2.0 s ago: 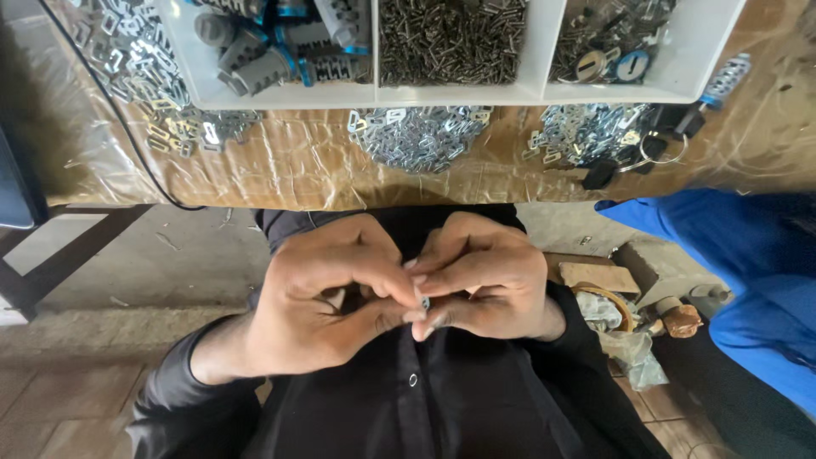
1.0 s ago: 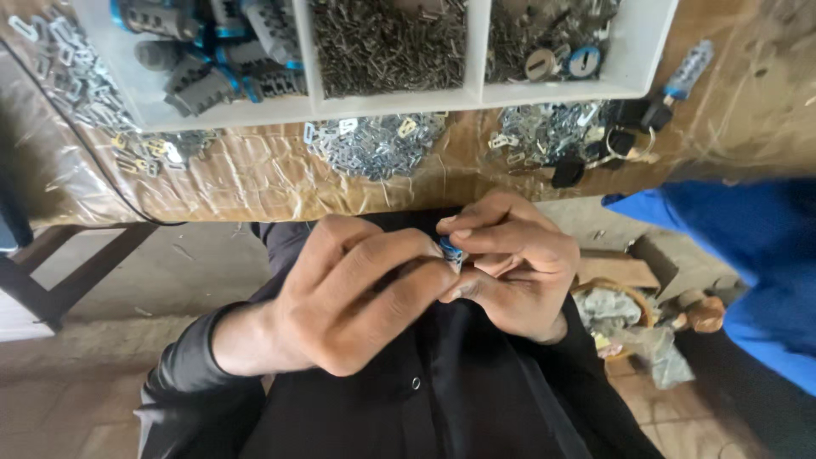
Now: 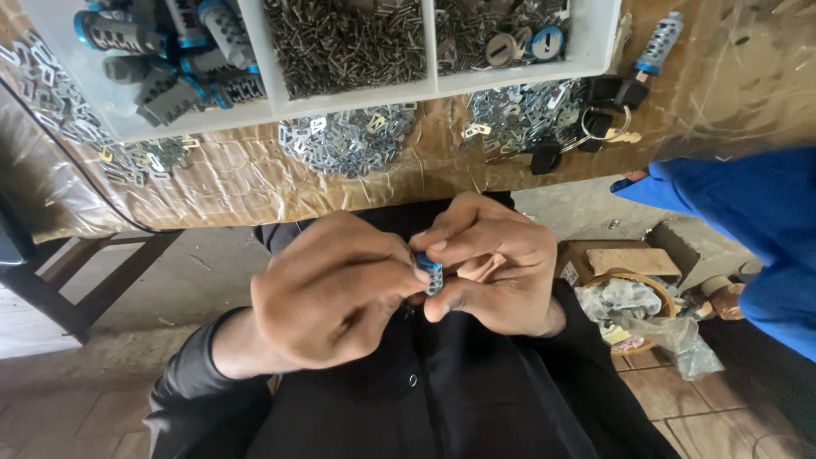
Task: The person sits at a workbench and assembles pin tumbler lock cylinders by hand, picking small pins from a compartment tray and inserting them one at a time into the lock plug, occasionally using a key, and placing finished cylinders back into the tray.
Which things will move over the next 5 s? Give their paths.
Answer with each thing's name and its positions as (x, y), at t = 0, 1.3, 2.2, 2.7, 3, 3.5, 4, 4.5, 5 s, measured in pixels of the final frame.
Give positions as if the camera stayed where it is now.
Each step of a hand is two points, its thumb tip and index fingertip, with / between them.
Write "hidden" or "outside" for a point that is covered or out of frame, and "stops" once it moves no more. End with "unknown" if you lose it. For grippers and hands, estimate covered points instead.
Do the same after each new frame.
grey lock plug with blue cap: (430, 273) (422, 265) (406, 285) (414, 255) (399, 283) (448, 275) (394, 293) (635, 229) (352, 278)
key bunch with attached lock plug: (608, 105) (608, 105) (608, 105) (608, 105) (608, 105) (608, 105) (608, 105) (586, 106) (276, 300)
left hand: (427, 276)/(427, 267) (343, 256)/(326, 255) (315, 202)/(237, 142) (370, 274)/(356, 273) (381, 309)/(377, 287) (354, 217)/(354, 212) (381, 316)/(378, 287) (504, 196)/(521, 168) (290, 304)/(290, 279)
right hand: (434, 307)/(436, 249) (417, 297)/(427, 245) (415, 318)/(409, 270) (419, 290)/(420, 230) (409, 312)/(405, 262) (447, 312)/(453, 257) (401, 318)/(395, 281) (644, 243)/(655, 225) (371, 279)/(361, 250)

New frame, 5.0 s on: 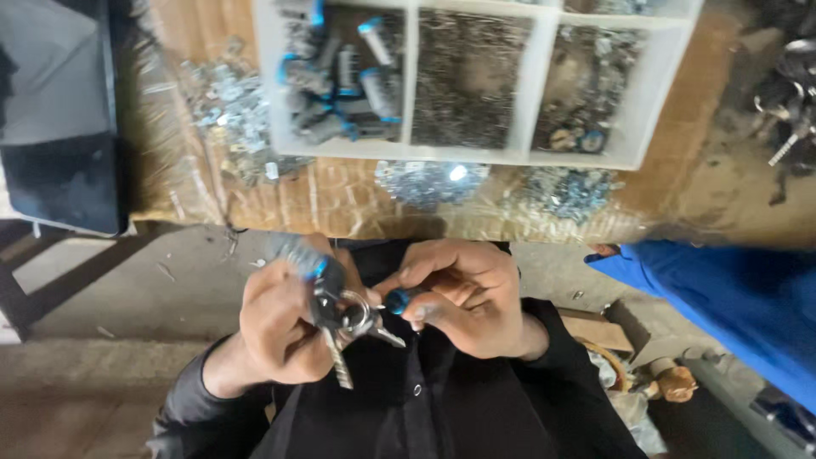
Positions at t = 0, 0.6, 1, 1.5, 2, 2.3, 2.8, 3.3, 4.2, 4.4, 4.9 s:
key bunch with attached lock plug: (334, 310) (418, 311) hidden hidden hidden hidden hidden hidden hidden hidden hidden
grey lock plug with blue cap: hidden hidden hidden (568, 36) (557, 62) (570, 45) (581, 55) (556, 87) (572, 47) (577, 47) (553, 79)
left hand: (332, 318)/(342, 293) (368, 244)/(392, 234) (365, 65)/(365, 41) (431, 97)/(420, 86) (504, 96)/(504, 71) (496, 77)/(509, 58) (509, 103)/(497, 71) (501, 106)/(502, 69) (473, 91)/(495, 55) (488, 97)/(497, 63) (514, 96)/(507, 82)
right hand: (414, 305)/(410, 278) (465, 313)/(476, 207) (519, 103)/(552, 11) (600, 28)/(592, 13) (542, 93)/(583, 8) (552, 84)/(596, 10) (555, 88)/(614, 8) (544, 102)/(578, 67) (552, 89)/(592, 26) (547, 85)/(600, 10) (548, 92)/(574, 50)

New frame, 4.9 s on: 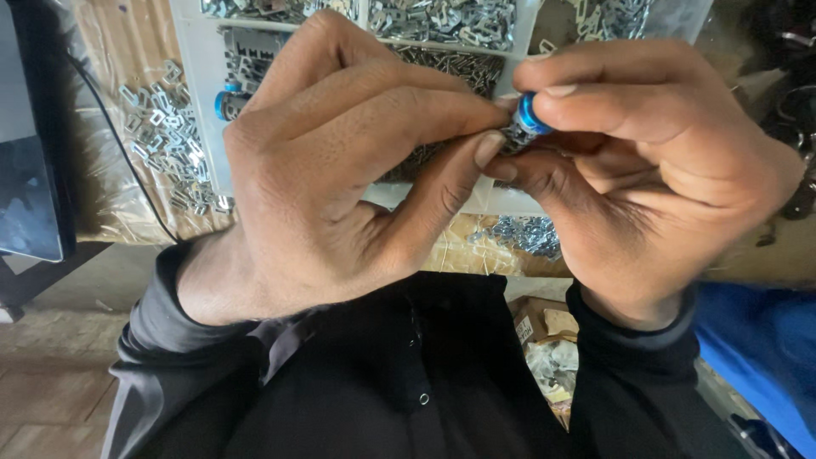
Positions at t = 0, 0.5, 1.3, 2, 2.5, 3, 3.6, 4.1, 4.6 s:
grey lock plug with blue cap: (525, 120) (499, 128) (527, 128) (552, 89) (537, 102) (529, 118) (563, 84) (539, 133) (534, 126)
left hand: (476, 145)/(467, 132) (483, 158)/(450, 135) (474, 143)/(459, 122) (455, 141)/(445, 117) (462, 143)/(472, 119) (455, 157)/(464, 133) (476, 107)/(471, 83) (475, 145)/(456, 125) (477, 147)/(455, 130)
right hand: (521, 132)/(549, 91) (522, 140)/(526, 116) (503, 150)/(545, 97) (521, 118)/(589, 35) (520, 126)/(562, 77) (523, 129)/(545, 98) (523, 129)/(592, 53) (510, 163)/(577, 98) (514, 161)/(563, 92)

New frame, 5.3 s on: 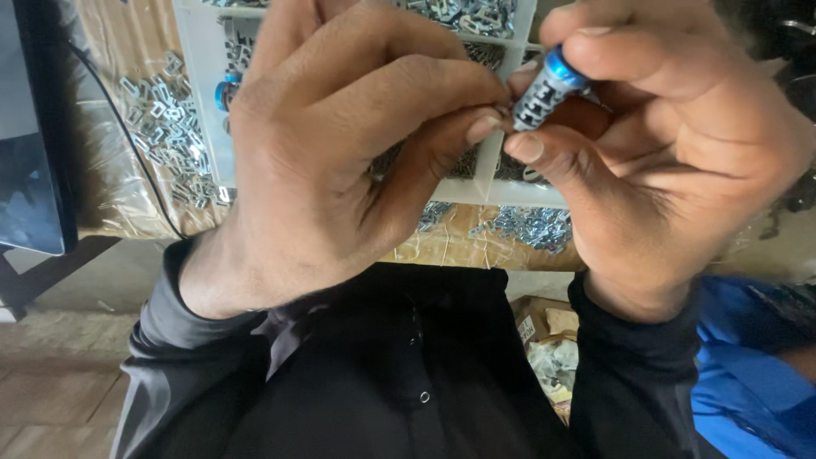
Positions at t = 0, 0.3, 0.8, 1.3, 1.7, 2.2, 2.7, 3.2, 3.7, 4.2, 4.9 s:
grey lock plug with blue cap: (546, 91) (537, 115) (526, 110) (539, 75) (529, 105) (531, 124) (524, 146) (543, 98) (546, 99) (550, 96) (541, 137)
left hand: (456, 135)/(462, 104) (489, 122)/(484, 95) (495, 135)/(489, 79) (424, 130)/(419, 104) (469, 128)/(429, 90) (482, 138)/(441, 120) (475, 141)/(433, 124) (418, 104)/(439, 80) (460, 131)/(445, 100) (453, 118)/(464, 91) (490, 143)/(446, 145)
right hand: (517, 122)/(583, 48) (522, 144)/(571, 61) (519, 138)/(559, 73) (526, 130)/(574, 57) (524, 132)/(568, 64) (493, 159)/(552, 102) (494, 168)/(566, 122) (530, 119)/(595, 63) (521, 120)/(600, 56) (529, 124)/(590, 57) (502, 148)/(576, 107)

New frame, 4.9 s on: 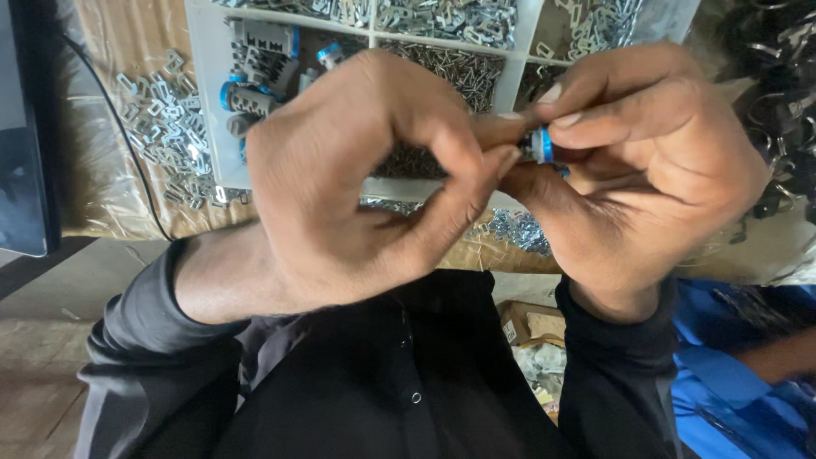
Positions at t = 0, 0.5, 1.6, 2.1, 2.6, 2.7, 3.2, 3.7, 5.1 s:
grey lock plug with blue cap: (535, 145) (534, 149) (520, 169) (538, 131) (531, 131) (523, 136) (560, 103) (548, 100) (475, 309)
left hand: (492, 149)/(452, 150) (490, 153)/(437, 153) (480, 172)/(460, 167) (441, 117)/(461, 73) (484, 141)/(476, 117) (468, 150)/(459, 135) (395, 410)/(420, 368) unknown
right hand: (498, 155)/(570, 118) (493, 166)/(571, 123) (484, 171)/(556, 146) (514, 148)/(590, 98) (509, 150)/(557, 104) (498, 153)/(548, 116) (533, 141)/(586, 88) (529, 137)/(576, 71) (459, 325)/(487, 300)

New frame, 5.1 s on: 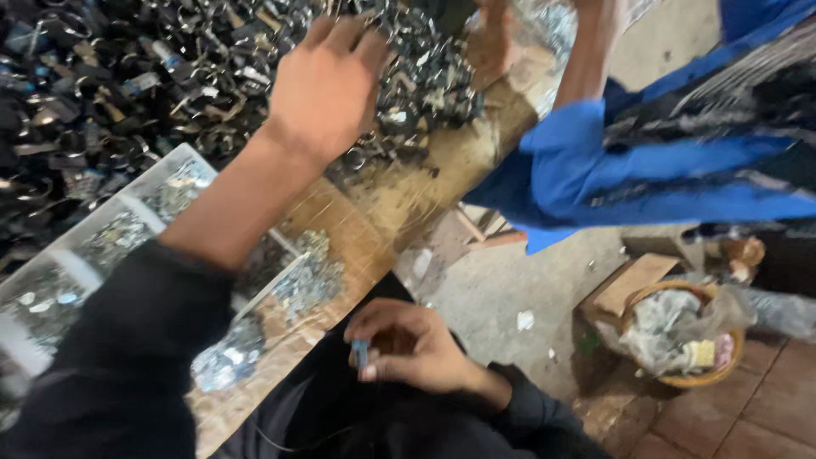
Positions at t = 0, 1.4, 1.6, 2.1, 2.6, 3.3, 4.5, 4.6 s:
grey lock plug with blue cap: (361, 353) (392, 243) (374, 248) (375, 356) (345, 392) (335, 397) (332, 402) (329, 403)
left hand: (374, 78)/(378, 57) (336, 323)/(331, 306) (314, 352)/(293, 338) (295, 425)/(282, 393) (291, 408)/(277, 385) (290, 418)/(269, 416) (292, 416)/(275, 415) (296, 416)/(278, 411)
right hand: (367, 373)/(358, 341) (397, 265)/(405, 226) (383, 273)/(386, 233) (390, 381)/(370, 336) (357, 409)/(337, 370) (347, 418)/(327, 382) stops

